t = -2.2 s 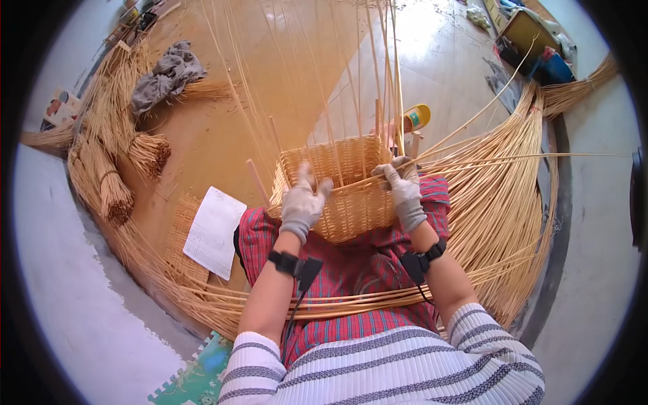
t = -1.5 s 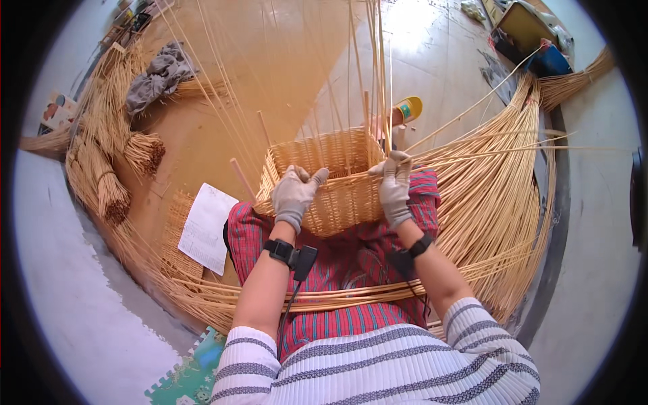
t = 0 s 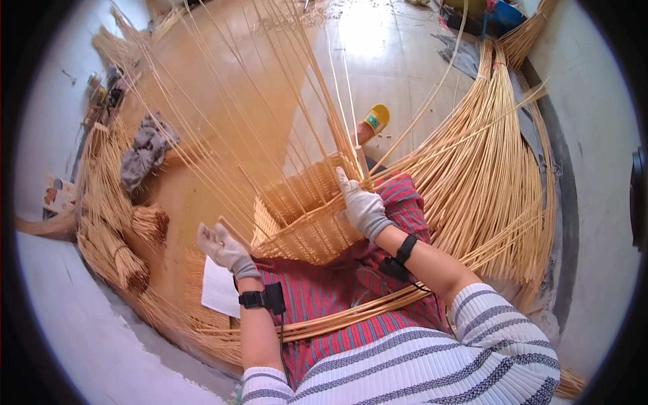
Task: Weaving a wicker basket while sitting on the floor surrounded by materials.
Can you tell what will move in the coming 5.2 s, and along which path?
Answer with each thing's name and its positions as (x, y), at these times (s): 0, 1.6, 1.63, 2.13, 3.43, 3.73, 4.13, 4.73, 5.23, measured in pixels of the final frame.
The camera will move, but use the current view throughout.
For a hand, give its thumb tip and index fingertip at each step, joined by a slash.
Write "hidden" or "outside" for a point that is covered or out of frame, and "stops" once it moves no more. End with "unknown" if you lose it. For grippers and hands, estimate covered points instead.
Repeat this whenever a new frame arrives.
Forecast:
rectangular wicker basket: (309, 213) (305, 217) (304, 218) (306, 217) (306, 220) (312, 213) (313, 214) (316, 222) (323, 207)
left hand: (218, 227)/(210, 223) (224, 227)/(247, 233) (224, 227)/(247, 233) (226, 227)/(249, 234) (225, 227)/(246, 235) (224, 229)/(244, 236) (227, 224)/(249, 230) (228, 194)/(253, 205) (256, 225)/(278, 235)
right hand: (348, 212)/(345, 173) (352, 221)/(342, 199) (352, 221)/(342, 199) (353, 221)/(342, 198) (238, 137)/(191, 74) (470, 66)/(459, 24) (581, 120)/(590, 112) (333, 276)/(330, 269) (346, 233)/(332, 240)

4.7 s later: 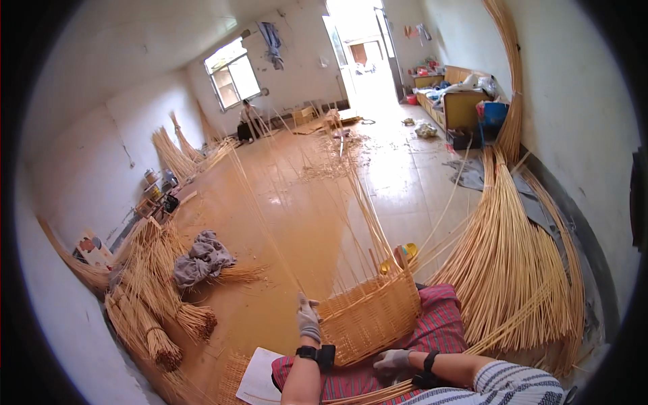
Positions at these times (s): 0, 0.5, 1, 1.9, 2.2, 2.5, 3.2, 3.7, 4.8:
rectangular wicker basket: (367, 318) (372, 308) (348, 321) (355, 316) (357, 314) stops
left hand: (300, 292)/(317, 304) (323, 309)/(338, 319) (398, 288)/(380, 279) (371, 321)/(370, 298) (369, 316)/(364, 294) (370, 314)/(361, 293) (372, 310)/(361, 289) (367, 308)/(353, 289) (371, 303)/(362, 281)
right hand: (378, 368)/(375, 364) (391, 335)/(378, 342) (403, 318)/(390, 321) (393, 309)/(394, 288) (383, 312)/(375, 289) (383, 310)/(375, 293) (378, 307)/(372, 279) (408, 285)/(405, 280) (388, 282)/(384, 281)

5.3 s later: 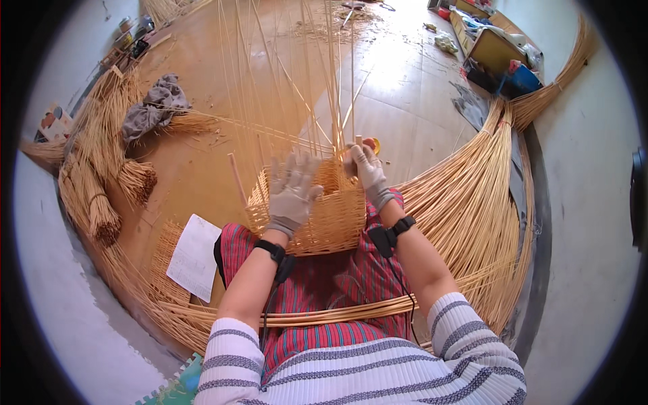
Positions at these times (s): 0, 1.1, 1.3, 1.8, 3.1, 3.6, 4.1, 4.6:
long wicker strand: hidden hidden hidden hidden (364, 223) (407, 188) (388, 192) (335, 133)
left hand: (317, 186)/(314, 157) (348, 208)/(351, 189) (348, 208)/(349, 190) (337, 206)/(330, 180) (324, 229)/(327, 224) (328, 211)/(327, 206) (315, 211)/(302, 180) (342, 190)/(343, 195)
right hand: (360, 147)/(351, 153) (358, 194)/(357, 190) (362, 195)/(358, 190) (354, 195)/(355, 185) (391, 223)/(386, 214) (414, 187)/(419, 180) (410, 184)/(411, 182) (338, 133)/(334, 122)

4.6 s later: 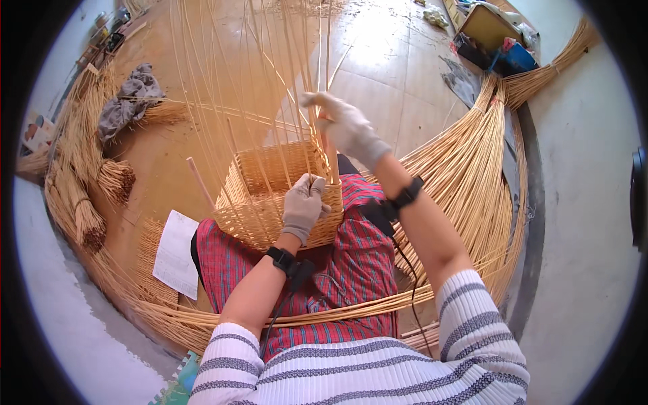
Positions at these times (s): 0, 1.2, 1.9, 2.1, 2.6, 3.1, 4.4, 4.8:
rectangular wicker basket: (280, 196) (281, 195) (280, 196) (288, 192) (283, 212) (280, 215) (285, 207) (282, 212)
long wicker strand: (312, 116) (306, 213) (336, 92) hidden hidden hidden hidden hidden
left hand: (322, 180)/(323, 185) (348, 185)/(333, 155) (355, 114)/(337, 90) (340, 147)/(326, 119) (299, 210)/(298, 198) (297, 190)/(290, 164) (287, 197)/(285, 187) (288, 194)/(286, 184)
right hand: (315, 118)/(310, 105) (309, 219)/(305, 206) (325, 169)/(335, 158) (334, 166)/(342, 157) (331, 179)/(335, 167) (310, 189)/(321, 173) (314, 194)/(316, 191) (316, 193)/(320, 183)

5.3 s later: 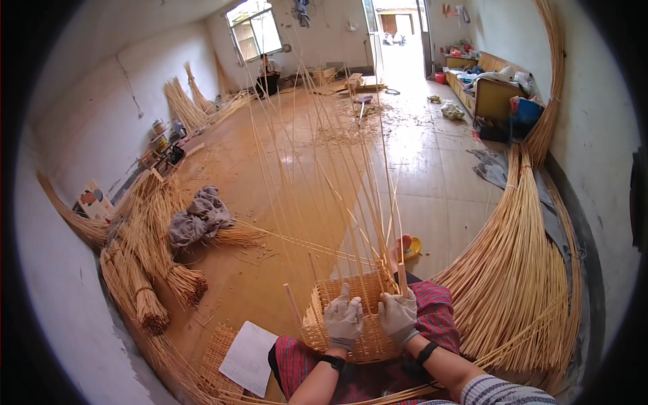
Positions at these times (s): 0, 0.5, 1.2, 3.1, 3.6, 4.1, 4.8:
left hand: (360, 306)/(357, 299) (360, 307)/(358, 300) (359, 307)/(359, 300) (358, 307)/(356, 300) (357, 307)/(355, 300) (358, 309)/(355, 300) (377, 376)/(379, 372)
right hand: (382, 303)/(385, 295) (382, 304)/(384, 297) (382, 303)/(384, 297) (379, 305)/(382, 298) (380, 303)/(381, 298) (378, 307)/(381, 292) (485, 128)/(478, 111)

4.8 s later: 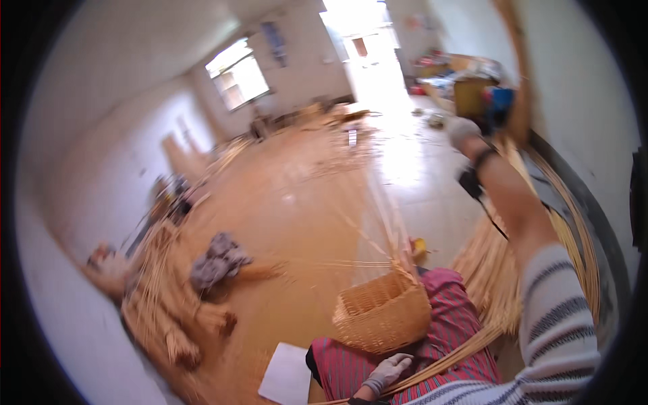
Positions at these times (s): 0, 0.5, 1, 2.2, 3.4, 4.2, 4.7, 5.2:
long wicker strand: hidden hidden hidden hidden (429, 342) (434, 285) (440, 280) (398, 261)
left hand: (408, 360)/(410, 358) (415, 357)/(416, 356) (414, 358)/(415, 357) (412, 359)/(413, 358) (406, 357)/(406, 356) (381, 327)/(380, 323) (377, 314)/(362, 300) (396, 295)/(396, 302)
right hand: (443, 127)/(435, 115) (435, 293)/(433, 290) (433, 293)/(433, 291) (433, 293)/(432, 290) (429, 296)/(423, 296) (435, 280)/(433, 276) (441, 278)/(442, 278) (402, 260)/(398, 250)

